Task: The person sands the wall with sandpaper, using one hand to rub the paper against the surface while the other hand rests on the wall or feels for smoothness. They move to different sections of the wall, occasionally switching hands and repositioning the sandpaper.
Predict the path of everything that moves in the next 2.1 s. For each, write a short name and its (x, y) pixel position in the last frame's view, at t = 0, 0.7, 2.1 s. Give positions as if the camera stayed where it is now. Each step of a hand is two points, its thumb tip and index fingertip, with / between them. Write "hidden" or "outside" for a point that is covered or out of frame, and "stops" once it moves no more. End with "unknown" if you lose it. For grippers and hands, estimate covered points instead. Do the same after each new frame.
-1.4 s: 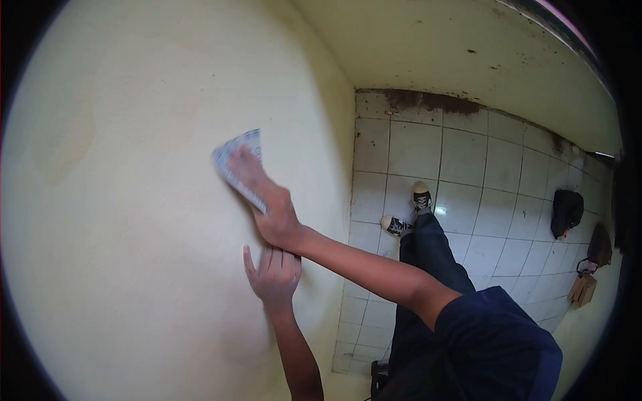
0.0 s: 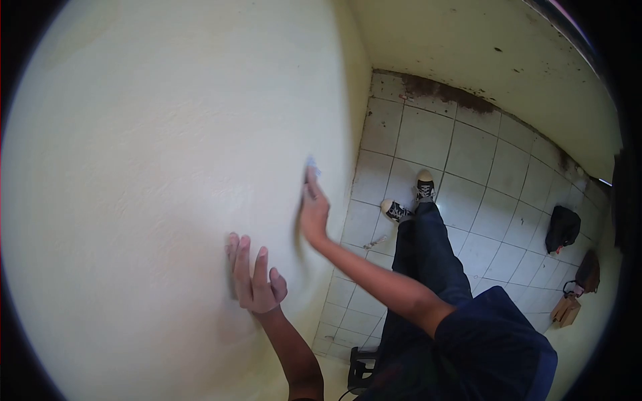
sandpaper sheet with blue lettering: (313, 167) (320, 142) (310, 65)
left hand: (270, 270)/(259, 247) (267, 265)/(264, 245) (308, 123)/(295, 110)
right hand: (308, 197)/(310, 168) (309, 169)/(306, 142) (320, 88)/(303, 75)

